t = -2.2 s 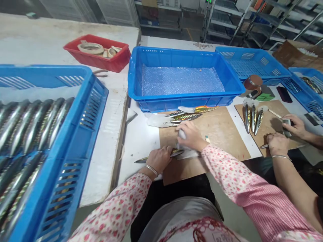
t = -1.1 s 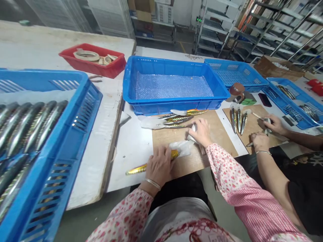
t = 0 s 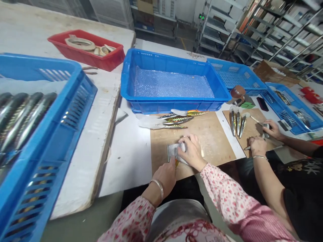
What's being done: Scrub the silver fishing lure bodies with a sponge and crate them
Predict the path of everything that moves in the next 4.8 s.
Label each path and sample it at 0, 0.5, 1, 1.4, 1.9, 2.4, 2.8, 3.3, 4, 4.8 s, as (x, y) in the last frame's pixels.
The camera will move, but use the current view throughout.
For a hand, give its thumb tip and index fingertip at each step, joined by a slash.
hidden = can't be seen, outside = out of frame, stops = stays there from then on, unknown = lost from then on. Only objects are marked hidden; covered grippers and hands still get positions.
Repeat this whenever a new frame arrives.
small white sponge: (182, 149) (186, 131) (189, 130) (186, 132) (185, 144) (190, 131) (185, 143) (185, 138) (192, 135) (180, 136)
silver lure with orange belly: (169, 176) (168, 178) (167, 181) (167, 181) (168, 180) (165, 179) (166, 178) (169, 178) (159, 162) (155, 162)
right hand: (181, 141)/(181, 135) (176, 135)/(182, 123) (183, 134)/(185, 125) (184, 136)/(184, 127) (184, 142)/(183, 134) (187, 140)/(186, 132) (184, 141)/(183, 133) (183, 138)/(183, 131) (185, 138)/(184, 131) (180, 139)/(178, 132)

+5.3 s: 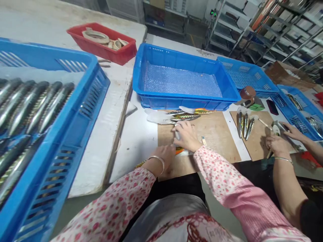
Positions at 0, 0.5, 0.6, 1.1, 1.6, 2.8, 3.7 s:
small white sponge: (177, 135) (195, 135) (178, 135) (180, 134) (196, 136) (202, 127) (192, 143)
silver lure with orange belly: (161, 157) (162, 156) (160, 155) (162, 156) (164, 151) (170, 166) (169, 168)
left hand: (169, 153)/(172, 152) (169, 154)/(172, 152) (169, 156)/(172, 152) (170, 154)/(173, 152) (172, 154)/(172, 152) (181, 159)/(180, 154) (185, 160)/(182, 155)
right hand: (183, 138)/(181, 131) (186, 137)/(184, 129) (184, 136)/(182, 130) (182, 137)/(181, 131) (193, 138)/(194, 131) (202, 127)/(205, 122) (193, 140)/(193, 134)

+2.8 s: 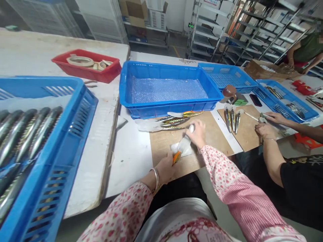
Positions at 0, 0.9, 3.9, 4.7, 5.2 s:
small white sponge: (191, 129) (184, 146) (206, 135) (203, 132) (203, 132)
silver lure with orange belly: (166, 171) (164, 173) (23, 134) hidden hidden
left hand: (175, 163)/(174, 158) (179, 162)/(176, 158) (47, 139)/(57, 123) (189, 112)/(191, 111) unknown
right hand: (191, 129)/(193, 124) (184, 143)/(184, 137) (203, 134)/(205, 131) (201, 133)/(203, 129) (200, 133)/(203, 129)

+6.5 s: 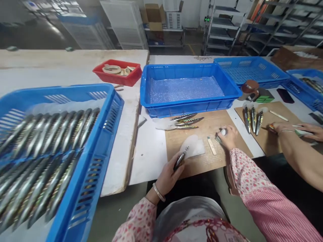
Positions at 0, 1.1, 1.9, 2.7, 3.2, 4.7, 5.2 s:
small white sponge: (223, 132) (201, 138) (204, 135) (199, 149) (205, 130) (203, 131) (199, 150)
silver lure with orange belly: (177, 165) (191, 164) (191, 165) (191, 166) (191, 164) (189, 165) (189, 166)
left hand: (183, 166)/(183, 153) (194, 162)/(191, 161) stops
right hand: (219, 132)/(222, 129) (199, 139)/(199, 134) (199, 139)/(200, 135) (198, 143)/(198, 138) (201, 139)/(201, 135) (200, 137)/(201, 133) (198, 143)/(197, 138)

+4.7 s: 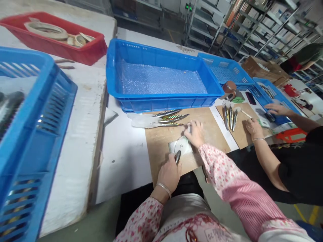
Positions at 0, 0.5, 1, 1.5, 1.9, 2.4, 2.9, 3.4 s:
small white sponge: (189, 130) (185, 149) (196, 131) (172, 137) (174, 135) (190, 133) (169, 136) (184, 133)
silver lure with orange belly: (174, 165) (174, 167) (153, 165) (153, 160) stops
left hand: (179, 162)/(176, 161) (179, 162)/(176, 160) (171, 162)/(171, 157) (167, 153)/(168, 152) stops
right hand: (186, 136)/(186, 131) (184, 143)/(183, 137) (193, 132)/(194, 126) (174, 142)/(172, 135) (176, 140)/(174, 134) (180, 139)/(178, 133) (175, 140)/(173, 133) (179, 138)/(178, 132)

